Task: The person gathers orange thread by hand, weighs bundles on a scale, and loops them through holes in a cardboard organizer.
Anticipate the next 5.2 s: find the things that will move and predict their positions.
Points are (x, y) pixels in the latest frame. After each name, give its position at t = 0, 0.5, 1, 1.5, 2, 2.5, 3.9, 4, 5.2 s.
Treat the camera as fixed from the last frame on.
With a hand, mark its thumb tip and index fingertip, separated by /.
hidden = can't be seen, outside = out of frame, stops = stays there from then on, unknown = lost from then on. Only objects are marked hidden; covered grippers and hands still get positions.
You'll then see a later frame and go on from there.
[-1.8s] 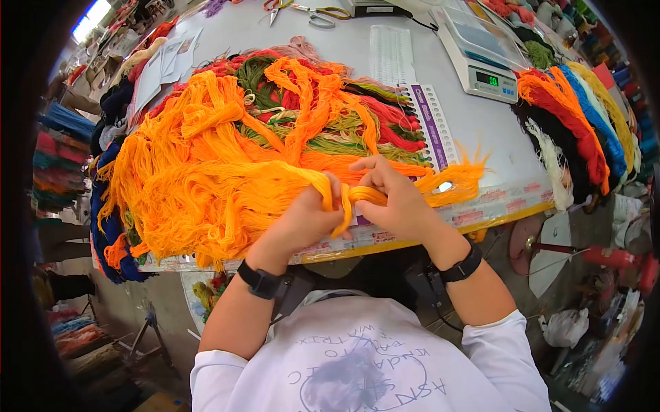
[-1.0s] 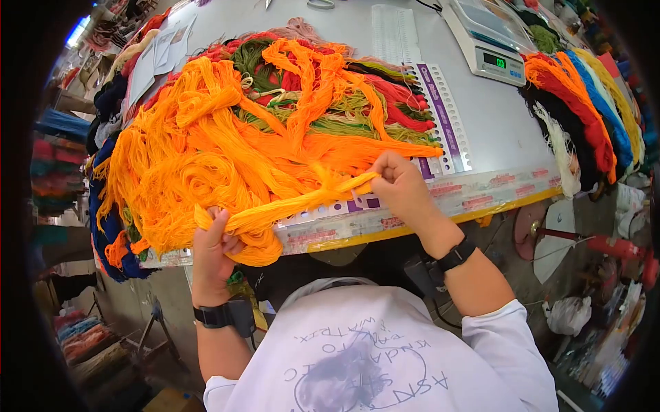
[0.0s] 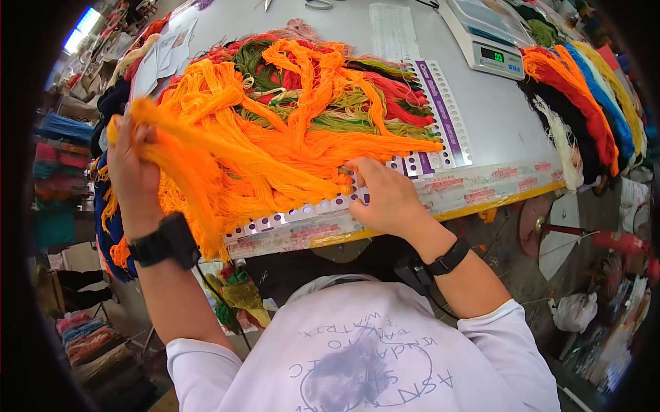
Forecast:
large orange thread bundle: (180, 170) (188, 180) (184, 188) (188, 191) (188, 158) (261, 163) (226, 166) (233, 160) (210, 178)
thin orange thread skein: hidden hidden hidden (399, 140) (547, 116) (493, 125) (422, 178) (432, 177) (315, 186)
white and purple perforated organizer card: (304, 212) (316, 208) (316, 208) (316, 208) (316, 208) (365, 194) (341, 201) (345, 200) (338, 201)
left hand: (127, 117)/(134, 117) (170, 183)/(249, 112) (192, 180)/(235, 120) (103, 196)/(100, 197) (258, 150)/(272, 153) (374, 175)/(369, 185) (287, 160)/(304, 151) (299, 164)/(315, 156) (228, 192)/(230, 196)
right hand: (359, 198)/(356, 169) (319, 192)/(331, 179) (283, 208)/(293, 199) (572, 109)/(572, 116) (540, 110)/(523, 109) (380, 174)/(380, 176) (384, 188)/(385, 178) (383, 180)/(385, 171) (390, 167)/(393, 165)

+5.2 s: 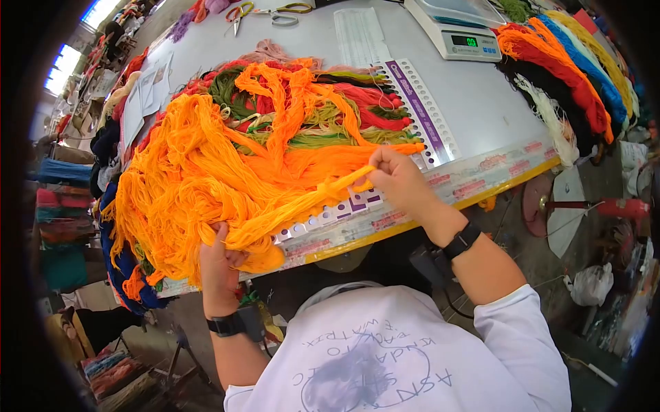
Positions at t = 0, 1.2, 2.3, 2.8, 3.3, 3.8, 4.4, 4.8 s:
large orange thread bundle: (201, 211) (173, 205) (180, 217) (169, 211) (197, 189) (265, 192) (261, 192) (259, 191)
thin orange thread skein: (299, 206) (269, 194) hidden hidden hidden hidden hidden hidden
thin orange thread skein: hidden hidden hidden (455, 130) (528, 126) (460, 133) (449, 135) (448, 137)
white and purple perforated organizer card: (325, 216) (300, 227) (300, 227) (300, 227) (300, 227) (373, 194) (365, 197) (366, 197)
left hand: (220, 222)/(222, 225) (135, 160)/(138, 135) (186, 226)/(227, 167) (85, 244)/(85, 251) (294, 175)/(309, 174) (371, 184)/(367, 194) (368, 187)/(368, 192) (363, 186)/(362, 190)
right hand: (370, 176)/(372, 173) (360, 191)/(360, 176) (278, 228)/(276, 218) (610, 116)/(612, 125) (481, 114)/(463, 122) (377, 170)/(378, 181) (375, 188)/(379, 181) (381, 196)/(380, 178)

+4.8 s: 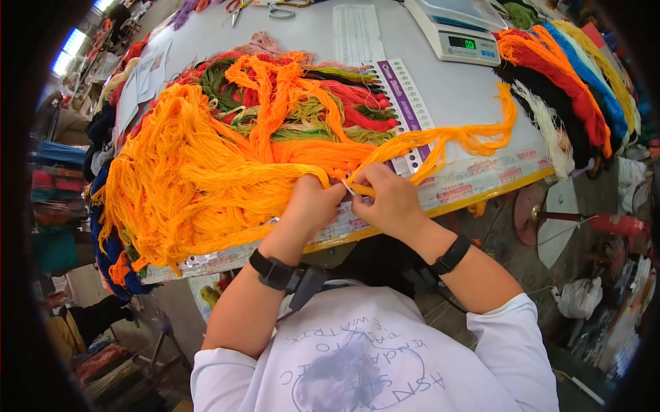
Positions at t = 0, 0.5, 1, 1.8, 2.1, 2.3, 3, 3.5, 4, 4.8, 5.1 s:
large orange thread bundle: (237, 183) (203, 182) (246, 173) (201, 193) (202, 195) (189, 194) (154, 187) (165, 195) (179, 204) hidden hidden
thin orange thread skein: (433, 139) (419, 172) (386, 156) (299, 195) (299, 194) (284, 193) (257, 187) hidden hidden hidden hidden
white and purple perforated organizer card: (345, 196) (323, 204) (321, 204) (318, 204) (320, 202) (315, 201) (297, 214) stops
left hand: (341, 184)/(340, 188) (272, 169)/(284, 163) (346, 184)/(340, 167) (232, 213)/(231, 214) (239, 214)/(237, 217) (211, 207)/(213, 208) (124, 166)/(155, 124) (162, 194)/(224, 138) (90, 201)/(87, 187) unknown
right hand: (359, 196)/(359, 177) (359, 192)/(358, 183) (358, 175)/(355, 150) (364, 161)/(365, 158) (364, 151)/(362, 150) (359, 157)/(359, 156) (336, 183)/(338, 174) (260, 214)/(265, 213) (585, 113)/(589, 132) unknown

